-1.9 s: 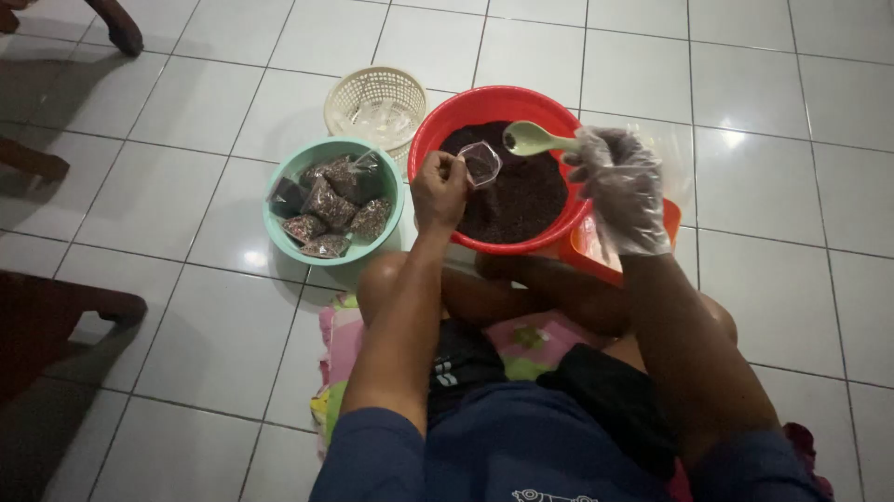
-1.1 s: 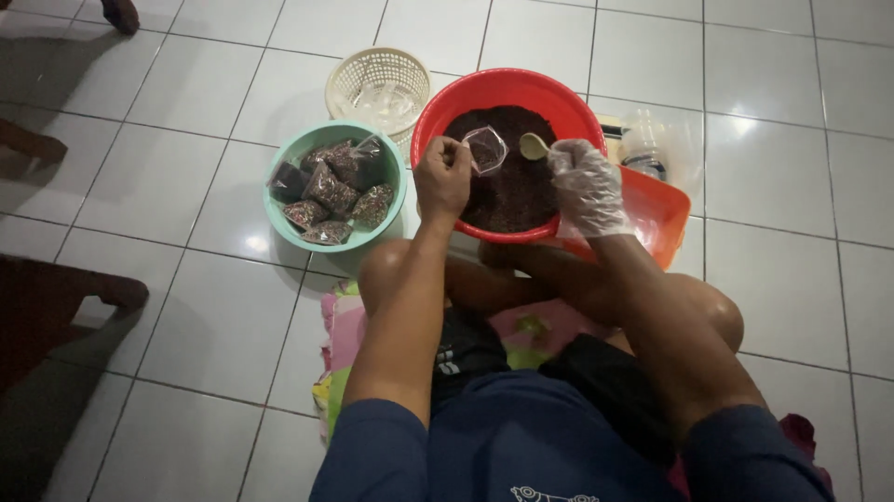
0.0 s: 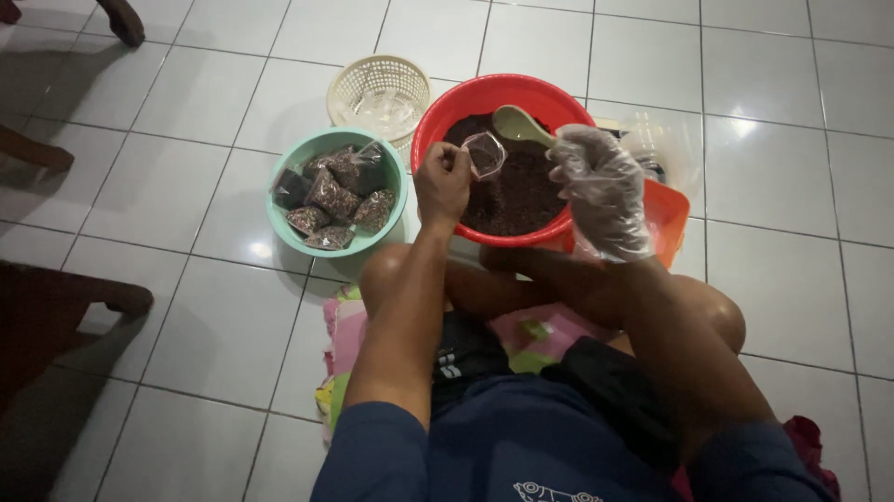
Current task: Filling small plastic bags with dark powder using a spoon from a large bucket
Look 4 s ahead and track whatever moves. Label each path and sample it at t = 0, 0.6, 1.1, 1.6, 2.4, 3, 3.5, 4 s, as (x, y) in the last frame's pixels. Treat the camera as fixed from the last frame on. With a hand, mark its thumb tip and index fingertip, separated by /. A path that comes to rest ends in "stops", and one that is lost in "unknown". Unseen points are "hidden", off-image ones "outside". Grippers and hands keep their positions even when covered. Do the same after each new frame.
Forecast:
pale green plastic spoon: (527, 128) (529, 186) (550, 142) (539, 130) (541, 173) (527, 131) (530, 200) (546, 164)
right hand: (558, 142)/(563, 130) (545, 179)/(541, 172) (586, 148)/(590, 137) (573, 139)/(578, 127) (577, 159)/(573, 159) (555, 137)/(558, 126) (540, 191)/(537, 187) (589, 145)/(586, 144)

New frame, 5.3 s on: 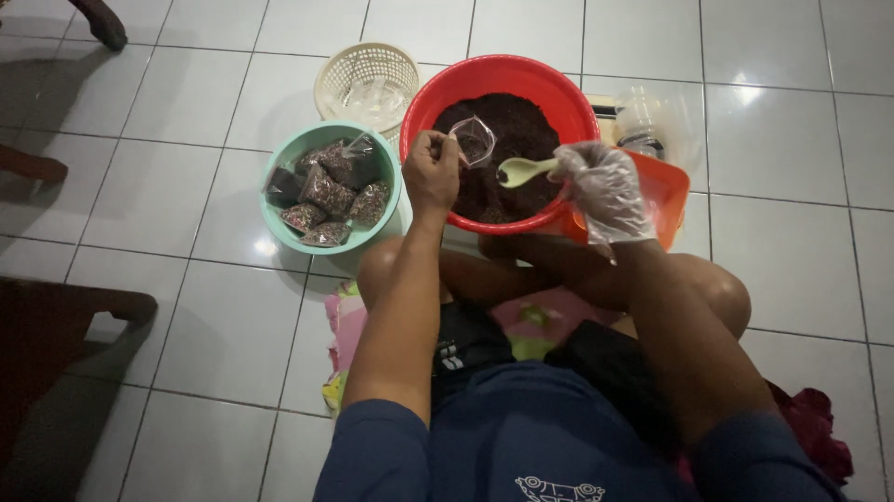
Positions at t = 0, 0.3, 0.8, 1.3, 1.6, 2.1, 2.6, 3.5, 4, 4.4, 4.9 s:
pale green plastic spoon: (529, 169) (533, 122) (537, 153) (535, 177) (532, 178) (568, 192) (568, 192) (568, 192) (568, 192) (568, 192) (546, 181)
small clear plastic bag of dark powder: (472, 145) (472, 144) (460, 143) (464, 148) (464, 147) (460, 144) (482, 134) (476, 125) (486, 122) (491, 107) (490, 134)
left hand: (452, 138)/(452, 148) (453, 139)/(452, 147) (438, 123)/(437, 133) (443, 112)/(444, 121) (448, 116)/(446, 127) (481, 170)/(447, 113) (469, 119)/(469, 116) (487, 141)/(476, 121) (506, 154)/(484, 130) (511, 164)/(491, 119) (483, 176)/(480, 133)
right hand: (561, 151)/(556, 152) (576, 104)/(576, 98) (560, 155)/(560, 146) (553, 171)/(553, 166) (531, 171)/(541, 147) (481, 172)/(485, 150) (466, 159)/(479, 150) (476, 156)/(484, 140) (498, 151)/(501, 135) (485, 156)/(498, 115) (478, 178)/(490, 149)

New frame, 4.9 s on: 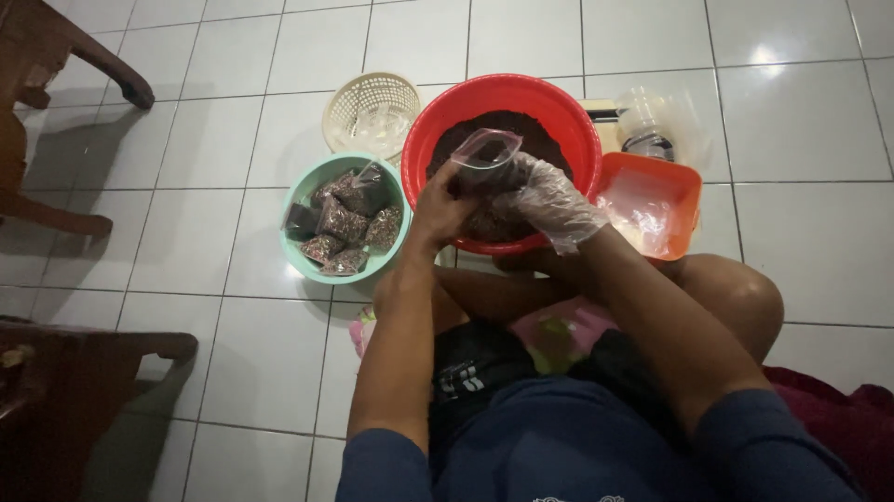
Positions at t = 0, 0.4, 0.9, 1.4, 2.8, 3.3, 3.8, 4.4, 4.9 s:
pale green plastic spoon: (549, 197) (531, 191) (536, 192) (524, 194) (540, 131) (518, 134) (541, 187) (548, 147) (540, 189)
right hand: (477, 205)/(486, 175) (522, 198)/(526, 159) (551, 196)/(560, 190) (531, 184)/(531, 175) (575, 130)/(580, 109) (557, 147)/(553, 126) (560, 185)/(553, 171) (577, 145)/(574, 131) (556, 179)/(549, 172)

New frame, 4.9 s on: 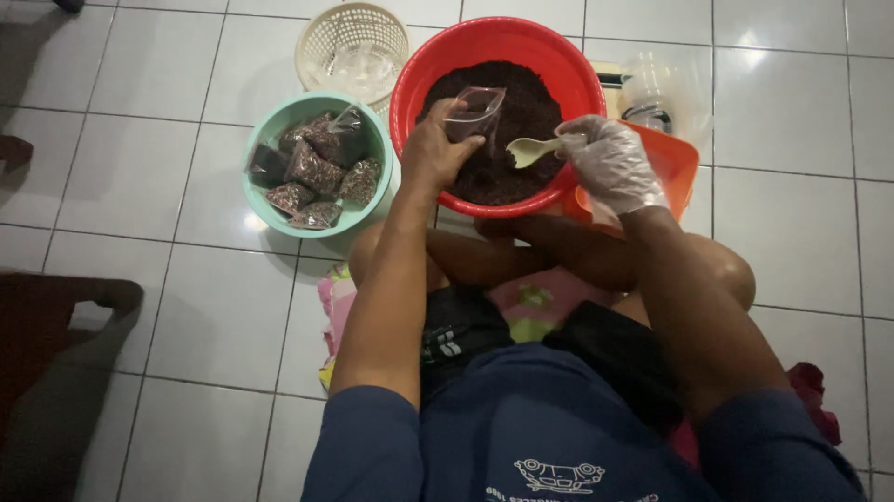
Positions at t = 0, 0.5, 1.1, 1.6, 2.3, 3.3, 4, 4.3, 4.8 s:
pale green plastic spoon: (536, 149) (559, 115) (512, 84) (537, 162) (551, 105) (520, 175) (533, 132) (522, 171) (528, 131)
right hand: (557, 138)/(549, 131) (608, 106)/(603, 99) (551, 85)/(545, 76) (559, 162)/(553, 147) (606, 97)/(599, 91) (552, 173)/(539, 159) (570, 118)/(565, 112) (555, 166)/(542, 156) (588, 116)/(578, 100)

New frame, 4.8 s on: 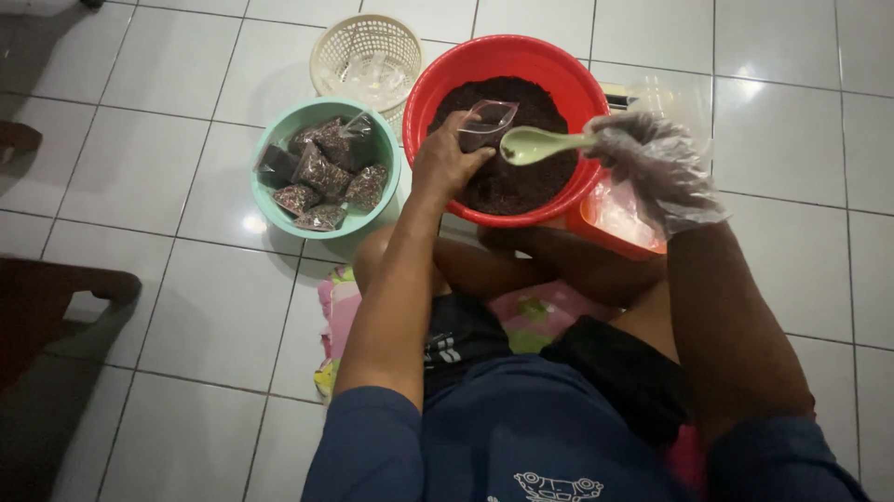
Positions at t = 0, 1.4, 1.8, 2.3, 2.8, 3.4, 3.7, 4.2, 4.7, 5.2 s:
pale green plastic spoon: (541, 144) (539, 178) (557, 128) (525, 106) (540, 168) (542, 169) (547, 115) (543, 96) (526, 188) (541, 149)
right hand: (600, 132)/(590, 117) (568, 175)/(563, 160) (612, 123)/(597, 114) (563, 116)/(559, 92) (569, 170)/(558, 151) (576, 155)/(573, 149) (596, 110)/(590, 96) (591, 110)/(586, 87) (560, 189)/(544, 172) (591, 139)/(580, 130)

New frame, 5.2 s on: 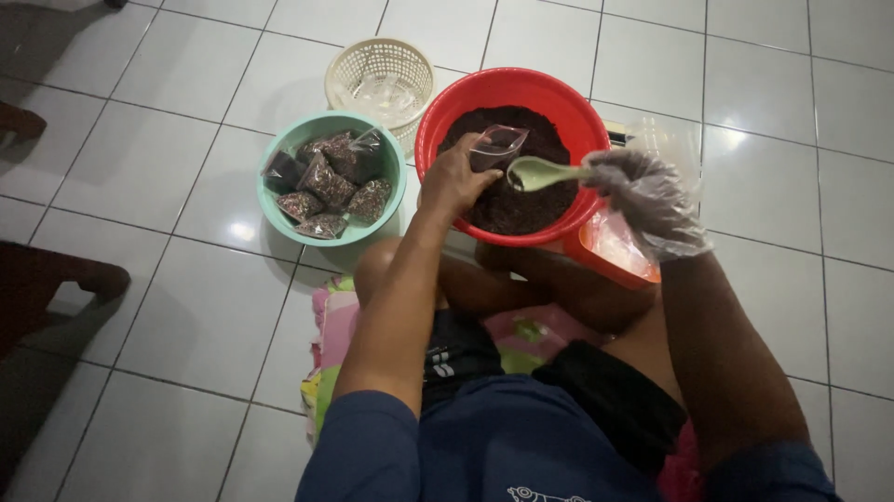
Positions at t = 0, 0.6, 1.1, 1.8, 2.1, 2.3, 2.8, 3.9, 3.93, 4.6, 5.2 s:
pale green plastic spoon: (546, 173) (530, 128) (531, 194) (542, 171) (533, 122) (529, 130) (542, 183) (531, 125) (527, 126) (519, 195) (535, 173)
right hand: (593, 167)/(583, 158) (575, 136)/(568, 118) (576, 202)/(557, 180) (586, 166)/(577, 152) (573, 131)/(564, 116) (569, 136)/(559, 118) (583, 193)/(564, 172) (563, 127)/(557, 111) (563, 129)/(557, 113) (560, 200)/(545, 186) (576, 164)/(570, 153)

